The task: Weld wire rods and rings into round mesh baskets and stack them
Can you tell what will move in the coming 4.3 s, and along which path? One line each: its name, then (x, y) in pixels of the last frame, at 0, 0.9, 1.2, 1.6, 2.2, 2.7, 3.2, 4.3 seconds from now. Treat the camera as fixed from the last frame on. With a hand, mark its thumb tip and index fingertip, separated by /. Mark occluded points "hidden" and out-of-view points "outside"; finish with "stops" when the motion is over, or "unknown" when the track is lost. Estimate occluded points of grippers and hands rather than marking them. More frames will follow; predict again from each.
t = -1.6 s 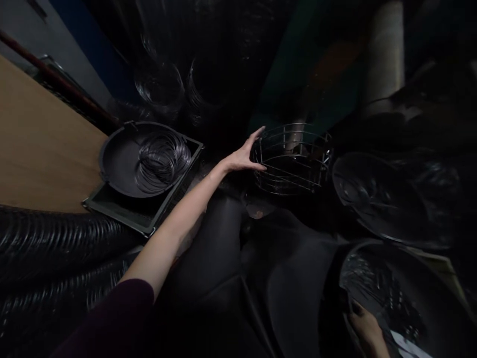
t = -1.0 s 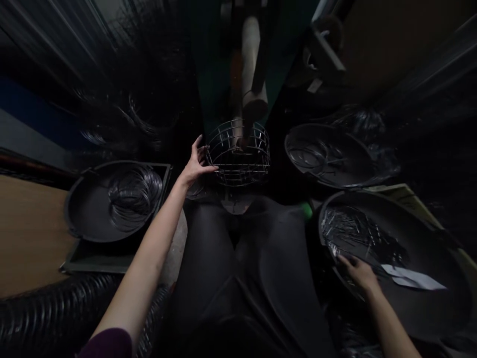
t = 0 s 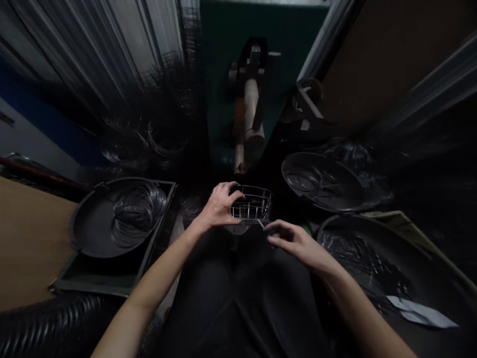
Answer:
round wire mesh basket: (247, 206) (243, 196) (240, 191) (239, 192) (237, 183) (236, 180) (231, 202) (239, 190)
short wire rod: (262, 226) (243, 202) (241, 193) (246, 188) (244, 176) hidden hidden hidden
short wire rod: hidden hidden hidden hidden hidden hidden (242, 214) (243, 189)
left hand: (240, 220)/(243, 199) (236, 211)/(237, 187) (236, 203)/(236, 179) (236, 197)/(235, 175) (237, 179)/(235, 160) (218, 194)/(206, 168) (225, 215)/(227, 192) (236, 200)/(238, 176)
right hand: (267, 238)/(264, 230) (250, 208)/(241, 203) (248, 198)/(241, 194) (251, 194)/(246, 190) (250, 171)/(255, 171) (280, 248)/(276, 248) (249, 221)/(248, 212) (250, 196)/(242, 189)

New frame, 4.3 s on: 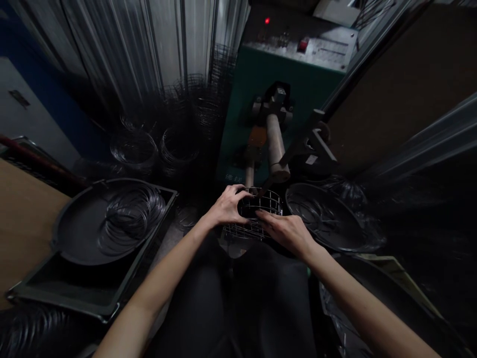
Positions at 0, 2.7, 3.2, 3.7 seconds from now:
round wire mesh basket: (253, 212) hidden hidden (241, 295)
left hand: (249, 222)/(253, 198) outside outside (185, 275)/(187, 260)

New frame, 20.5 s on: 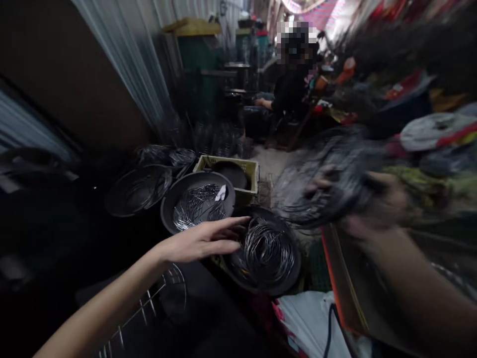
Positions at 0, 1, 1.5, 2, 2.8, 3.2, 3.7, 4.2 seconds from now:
bundle of wire rings: hidden (41, 214) (26, 217) (20, 218) (11, 213) (6, 211) outside (6, 212)
left hand: (240, 249)/(251, 220) outside outside outside outside outside (12, 231)/outside outside

